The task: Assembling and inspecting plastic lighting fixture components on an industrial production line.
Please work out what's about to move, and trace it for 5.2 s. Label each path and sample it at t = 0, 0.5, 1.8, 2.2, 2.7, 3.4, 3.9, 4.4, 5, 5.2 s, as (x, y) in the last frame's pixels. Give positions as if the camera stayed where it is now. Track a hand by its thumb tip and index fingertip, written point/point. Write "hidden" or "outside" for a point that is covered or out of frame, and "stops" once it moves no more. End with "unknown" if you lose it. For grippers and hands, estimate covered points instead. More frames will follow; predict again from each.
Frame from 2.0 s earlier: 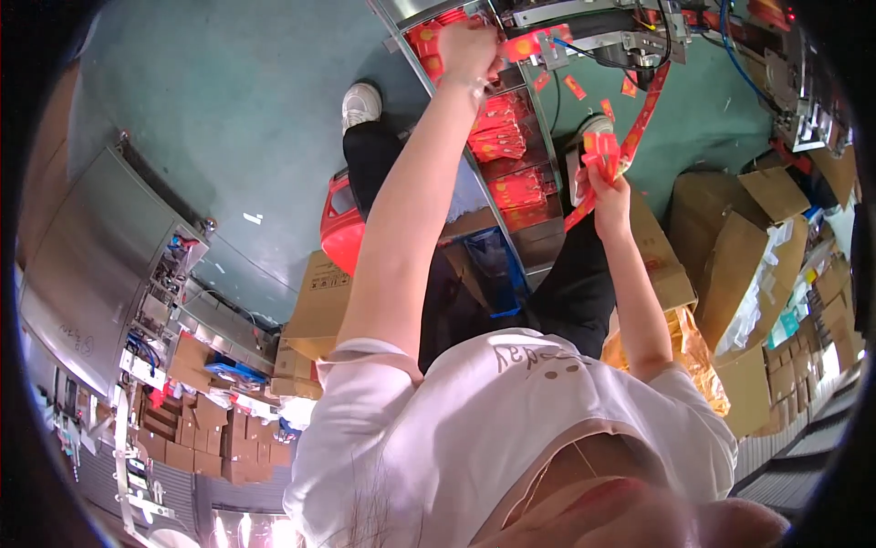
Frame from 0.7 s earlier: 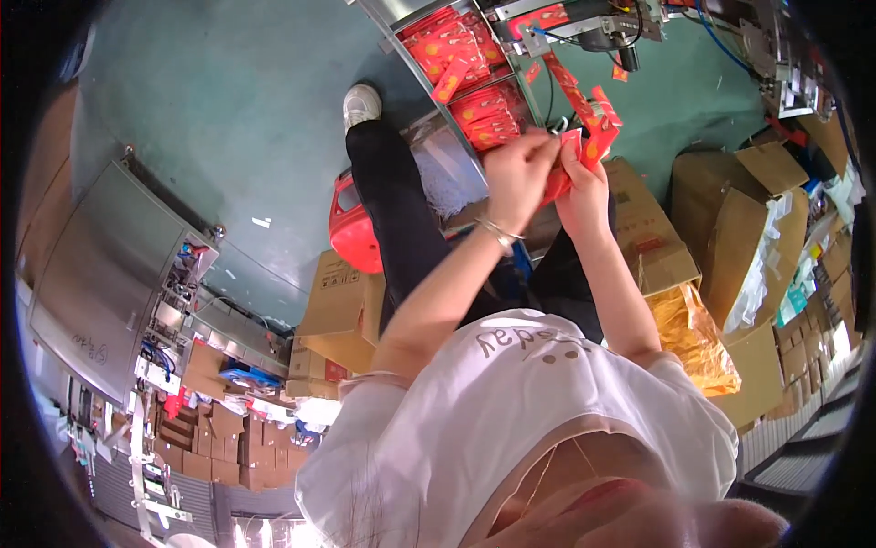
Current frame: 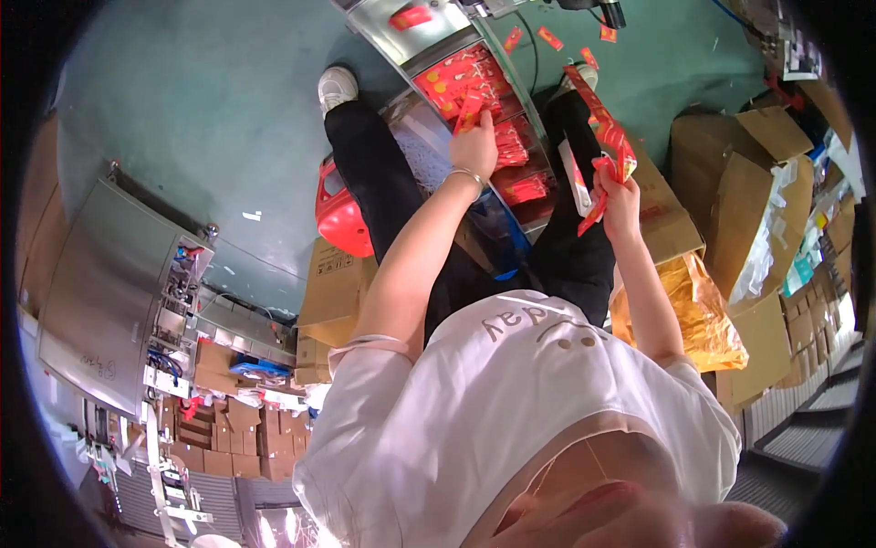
strip of red packets: (612, 140) (639, 150) hidden hidden hidden hidden hidden hidden hidden hidden
left hand: (489, 134)/(489, 120) (483, 120)/(480, 120) (681, 77)/(669, 64) outside outside outside outside (546, 127)/(550, 107) (415, 136)/(385, 108) (416, 100)/(386, 75)
right hand: (603, 167)/(596, 165) (625, 177)/(615, 182) (649, 336)/(650, 333) (626, 353)/(629, 349) (618, 378)/(623, 374) (625, 388)/(631, 387) (624, 387)/(628, 385) (639, 382)/(643, 382) (695, 368)/(699, 368) (738, 374)/(743, 370)

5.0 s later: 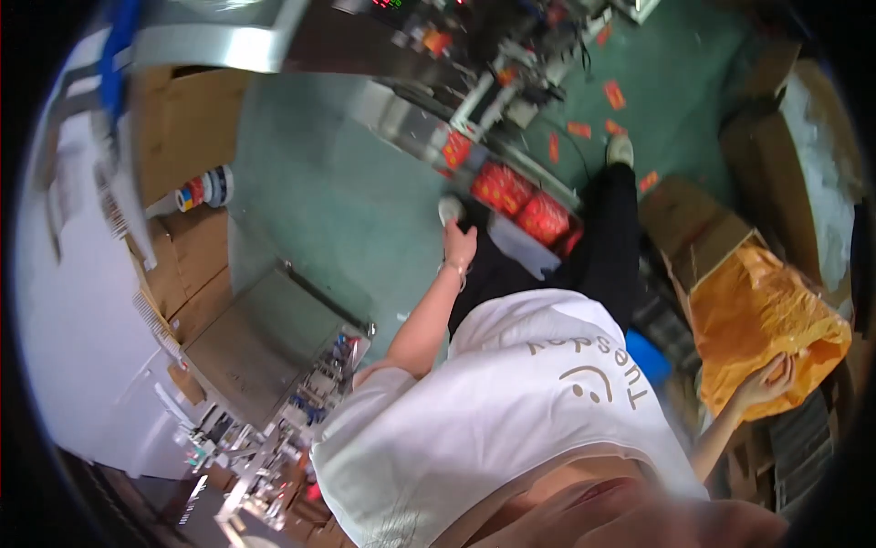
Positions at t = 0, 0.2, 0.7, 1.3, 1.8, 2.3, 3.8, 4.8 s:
metal rod for white plastic picks: hidden hidden hidden (81, 199) (93, 156) (96, 173) (56, 315) (54, 321)
left hand: (472, 227)/(453, 215) (441, 200)/(429, 193) outside (206, 526)/(201, 530) (124, 353)/(122, 358) (113, 193)/(126, 169) (79, 120)/(76, 97) (84, 91)/(82, 93)
right hand: (783, 354)/(791, 352) (810, 316)/(817, 308) (667, 461)/outside (138, 232)/(126, 226) (144, 146)/(142, 130) (153, 190)/(159, 180) (108, 348)/(116, 332) (107, 356)/(115, 345)

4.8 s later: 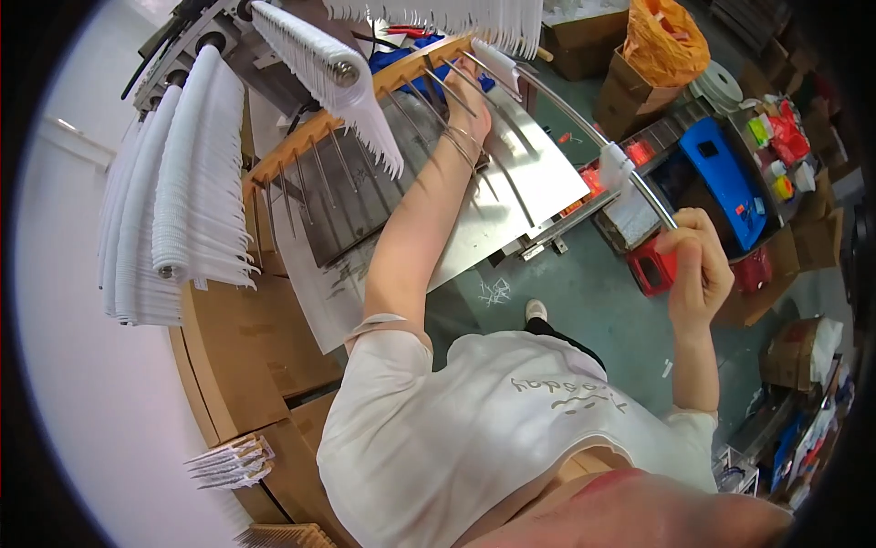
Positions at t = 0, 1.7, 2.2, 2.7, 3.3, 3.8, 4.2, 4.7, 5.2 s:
metal rod for white plastic picks: (591, 133) (394, 194) stops
nearly empty wooden pin rack: (376, 89) (348, 115) (315, 172) (260, 510) (274, 518) (274, 518) (274, 518) (274, 518) hidden
wooden pin rack full of white picks: (227, 449) (227, 449) (227, 449) (227, 449) (227, 449) (220, 448) (220, 450) (209, 441) (185, 439)
left hand: (466, 59)/(473, 53) (249, 240)/(286, 220) (175, 375)/(189, 338) (321, 540)/(321, 534) (289, 513)/(290, 506) (251, 483)/(254, 477) (244, 489)/(246, 484) (240, 493)/(244, 488) (146, 461)/(166, 461)
right hand: (684, 238)/(666, 246) (528, 68)/(512, 66) (538, 93)/(503, 86) (294, 486)/(293, 484) (286, 431)/(296, 436) (255, 419)/(263, 424) (251, 418)/(261, 421) (241, 413)/(248, 417) (239, 399)/(247, 399)

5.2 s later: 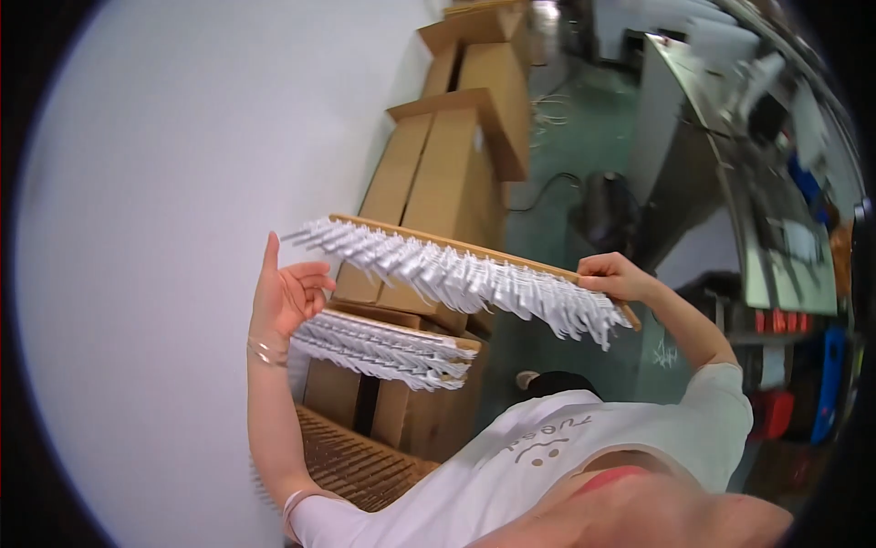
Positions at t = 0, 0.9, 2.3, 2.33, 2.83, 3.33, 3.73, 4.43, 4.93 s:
metal rod for white plastic picks: (799, 246) (799, 246) (799, 246) (799, 246) (799, 246) (799, 246) (799, 246) (799, 246) (795, 265)
wooden pin rack full of white picks: (465, 270) (787, 424) (826, 226) (827, 222) (820, 198) (801, 202) (791, 190) (781, 194) (781, 194)
left hand: (270, 238)/(323, 269) (678, 437)/(701, 426) (767, 213)/(784, 234) (770, 211)/(786, 232) (782, 190)/(793, 201) (754, 207)/(767, 225) (783, 194)/(787, 217) (783, 279)/(779, 265) (769, 263)/(773, 247)
right hand: (581, 284)/(583, 291) (813, 413)/(815, 407) unknown

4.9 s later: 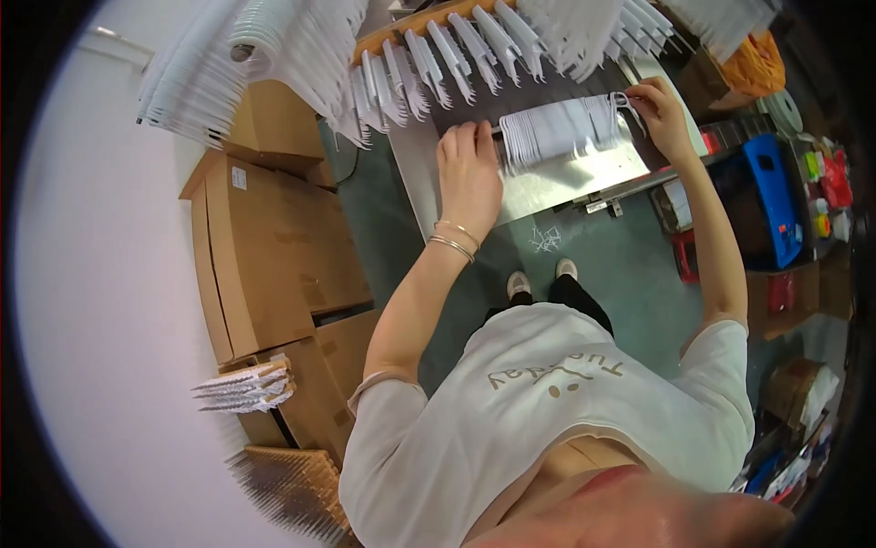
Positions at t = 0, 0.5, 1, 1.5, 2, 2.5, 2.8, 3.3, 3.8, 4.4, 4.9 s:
metal rod for white plastic picks: (561, 121) (574, 139) (508, 203) (404, 273) (363, 211) (390, 158) (412, 258) (559, 373) (652, 401) (749, 291) (803, 182)
left hand: (489, 153)/(485, 129) (489, 162)/(486, 152) (368, 185)/(388, 179) (359, 172)/(402, 191) (331, 116)/(348, 105) (356, 101)/(371, 98) (361, 154)/(387, 171) (606, 284)/(608, 307) (727, 336)/(720, 361) (738, 293)/(736, 291) (788, 227)/(787, 224)
right hand: (637, 100)/(631, 91) (636, 116)/(635, 107) (655, 225)/(649, 219) (416, 418)/(455, 392) (393, 326)/(396, 313) (417, 271)/(417, 265) (428, 415)/(467, 394) (526, 472)/(525, 463) (733, 328)/(720, 320) (800, 219)/(791, 224) (816, 131)/(810, 132)

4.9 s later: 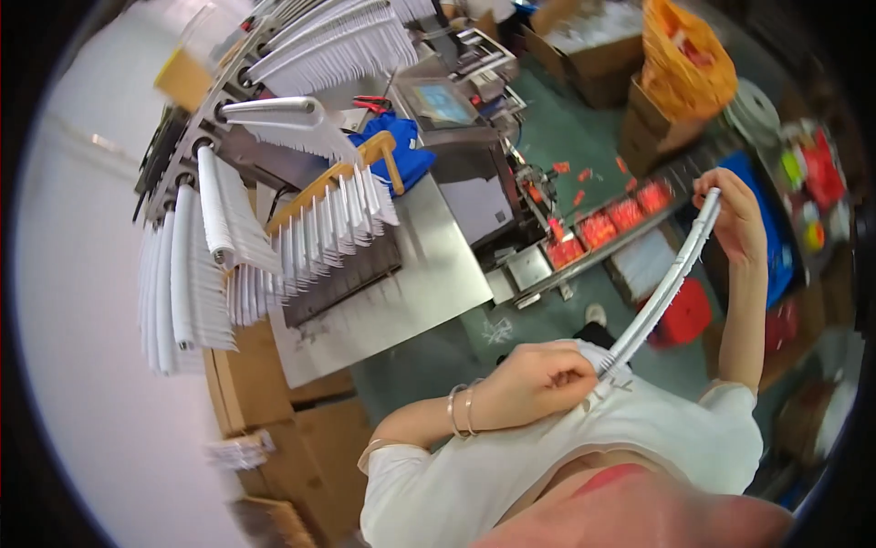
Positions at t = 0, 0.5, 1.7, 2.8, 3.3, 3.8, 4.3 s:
metal rod for white plastic picks: (668, 285) (623, 88) outside outside outside outside outside
left hand: (584, 382)/(585, 377) (525, 123)/(517, 113) outside outside outside outside outside
right hand: (723, 170)/(712, 178) (731, 48)/(717, 43) outside outside outside outside outside

